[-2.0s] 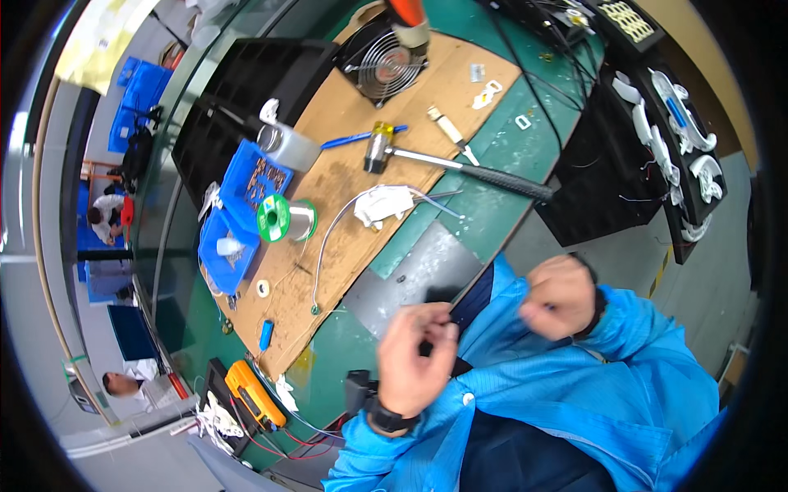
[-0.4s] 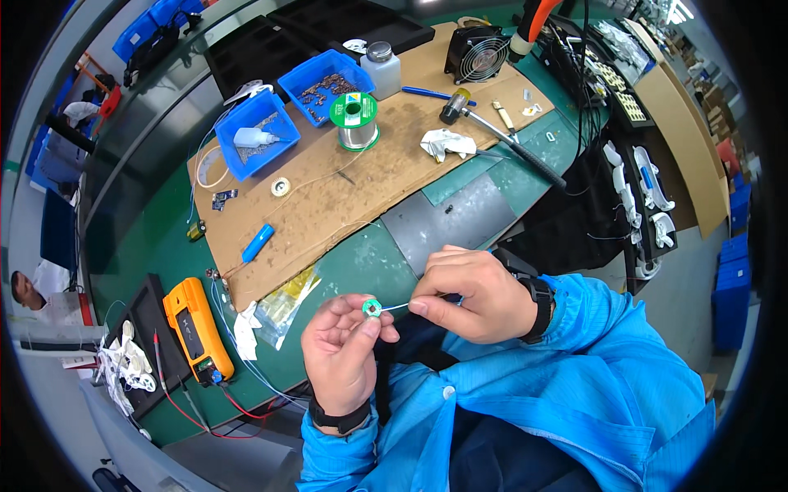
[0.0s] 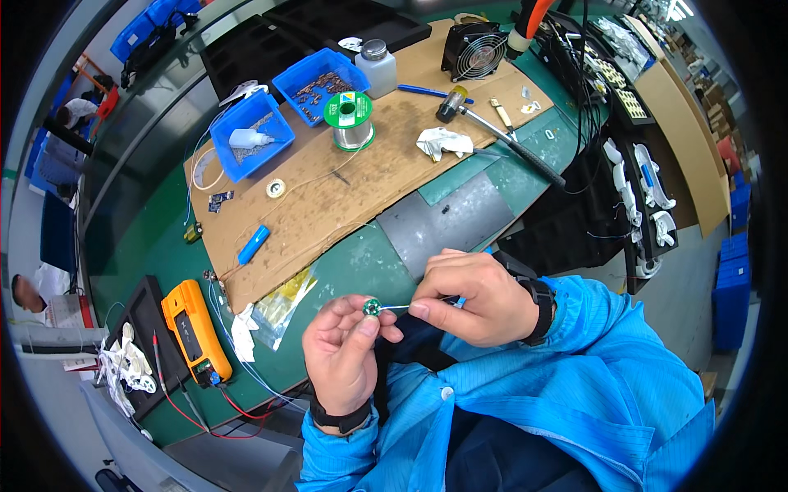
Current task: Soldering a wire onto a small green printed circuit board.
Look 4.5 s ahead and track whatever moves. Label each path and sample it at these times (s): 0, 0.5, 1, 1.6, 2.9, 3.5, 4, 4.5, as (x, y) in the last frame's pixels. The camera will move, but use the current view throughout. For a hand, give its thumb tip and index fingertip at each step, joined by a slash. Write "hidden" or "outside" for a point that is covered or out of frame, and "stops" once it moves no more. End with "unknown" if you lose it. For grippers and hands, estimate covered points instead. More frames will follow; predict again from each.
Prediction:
small green circuit board with wires: (372, 307) (387, 314) (407, 311) stops
left hand: (369, 319)/(366, 298) (384, 322)/(374, 294) (401, 323)/(382, 296) (408, 323)/(390, 297) (401, 324)/(388, 302) (402, 323)/(387, 300) (409, 325)/(390, 297) (407, 329)/(396, 299)
right hand: (418, 313)/(424, 310) (422, 307)/(406, 286) (421, 325)/(405, 302) (425, 325)/(418, 300) (426, 317)/(416, 296) (423, 319)/(415, 297) (425, 319)/(412, 298) (422, 319)/(414, 305)

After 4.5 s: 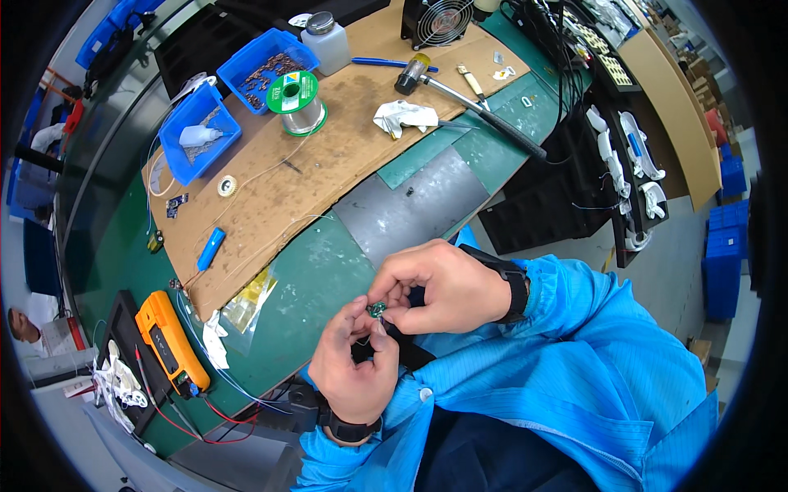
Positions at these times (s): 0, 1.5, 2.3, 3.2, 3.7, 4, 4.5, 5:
small green circuit board with wires: (377, 310) (368, 310) (366, 311) (364, 310) (364, 307) (363, 308) (361, 308) (329, 313)
left hand: (376, 327)/(358, 298) (362, 323)/(348, 295) (357, 319)/(346, 294) (358, 315)/(355, 285) (351, 315)/(348, 287) (350, 319)/(349, 291) (355, 318)/(347, 291) (335, 315)/(324, 301)
right hand: (389, 318)/(379, 303) (383, 319)/(364, 310) (382, 318)/(365, 307) (383, 320)/(362, 305) (382, 317)/(364, 301) (378, 318)/(363, 304) (378, 311)/(367, 300) (418, 175)/(417, 167)

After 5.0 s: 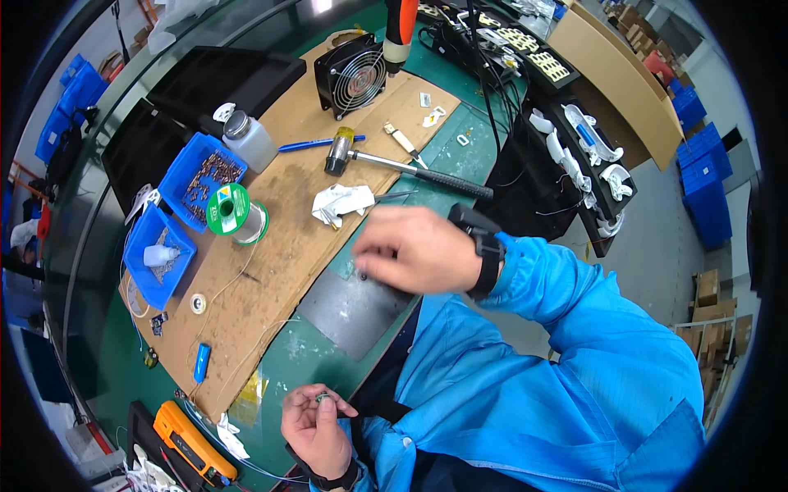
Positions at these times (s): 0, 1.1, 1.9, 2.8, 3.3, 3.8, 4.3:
small green circuit board with wires: (321, 397) (315, 346) (319, 342) (326, 355) (334, 365) (336, 364) (346, 368)
small razor blade: (425, 100) (425, 100) (426, 97) (351, 325) (347, 342) (344, 356) (350, 354)
left hand: (327, 399)/(314, 388) (319, 348)/(317, 333) (321, 345)/(320, 332) (317, 360)/(322, 344) (327, 370)/(328, 354) (340, 373)/(327, 351) (348, 378)/(335, 360)
right hand: (366, 263)/(364, 255) (398, 146)/(402, 131) (430, 95)/(436, 99) (367, 335)/(367, 320) (418, 317)/(406, 311) (361, 362)/(350, 353) (360, 363)/(351, 352)

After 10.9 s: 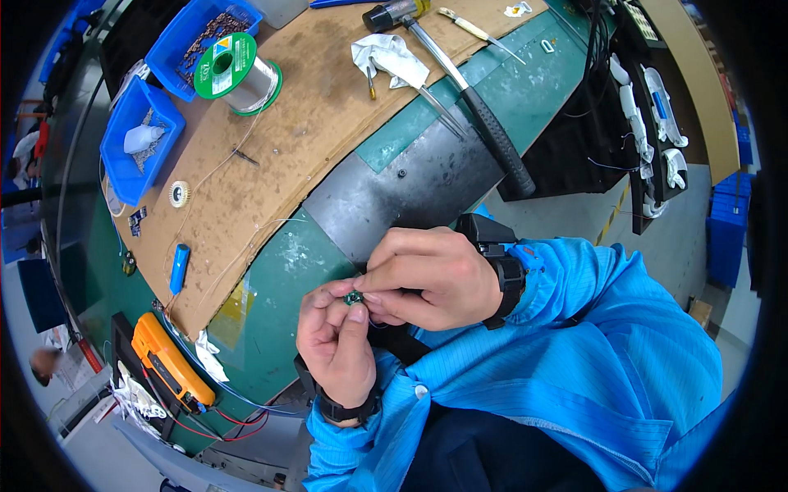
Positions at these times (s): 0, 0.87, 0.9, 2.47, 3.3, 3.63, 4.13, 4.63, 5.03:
right hand: (376, 295)/(363, 287) (376, 294)/(364, 284) (376, 294)/(363, 284) (377, 291)/(364, 283) (377, 290)/(364, 282) (377, 292)/(364, 284) (383, 291)/(370, 283) (453, 123)/(449, 102) (420, 249)/(409, 235)

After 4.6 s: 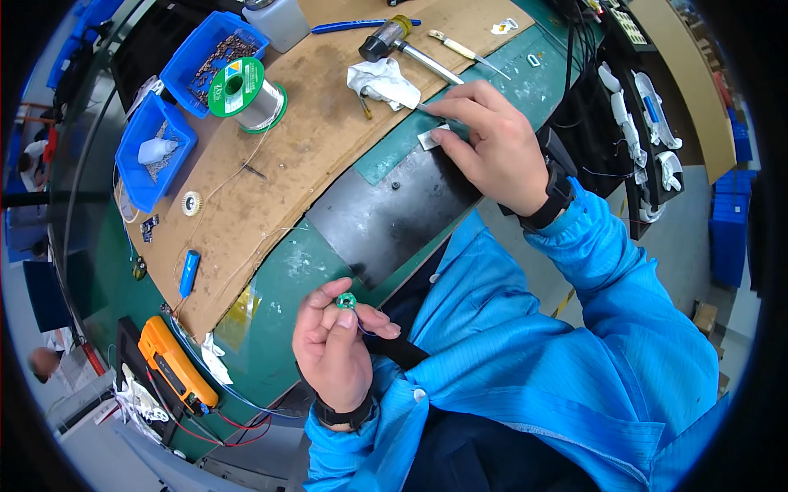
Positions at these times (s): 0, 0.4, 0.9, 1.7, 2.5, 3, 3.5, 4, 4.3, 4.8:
small green circuit board with wires: (346, 301) (352, 307) (361, 311) (381, 301) (393, 220) (391, 179) (395, 175) (401, 174) (402, 173) (391, 185)
left hand: (340, 311)/(342, 280) (346, 314)/(347, 288) (355, 322)/(354, 292) (367, 310)/(360, 276) (283, 314)/(275, 302) (349, 274)/(341, 257) (272, 252)/(265, 241) (288, 239)/(283, 237) (342, 218)/(337, 217) (335, 229)/(327, 228)
right hand: (440, 139)/(436, 119) (409, 253)/(399, 239) (392, 309)/(368, 298) (404, 305)/(370, 293) (410, 229)/(398, 216) (404, 190)/(391, 169) (459, 152)/(446, 128) (628, 58)/(604, 57) (641, 44)/(619, 32) (594, 27)/(566, 24)

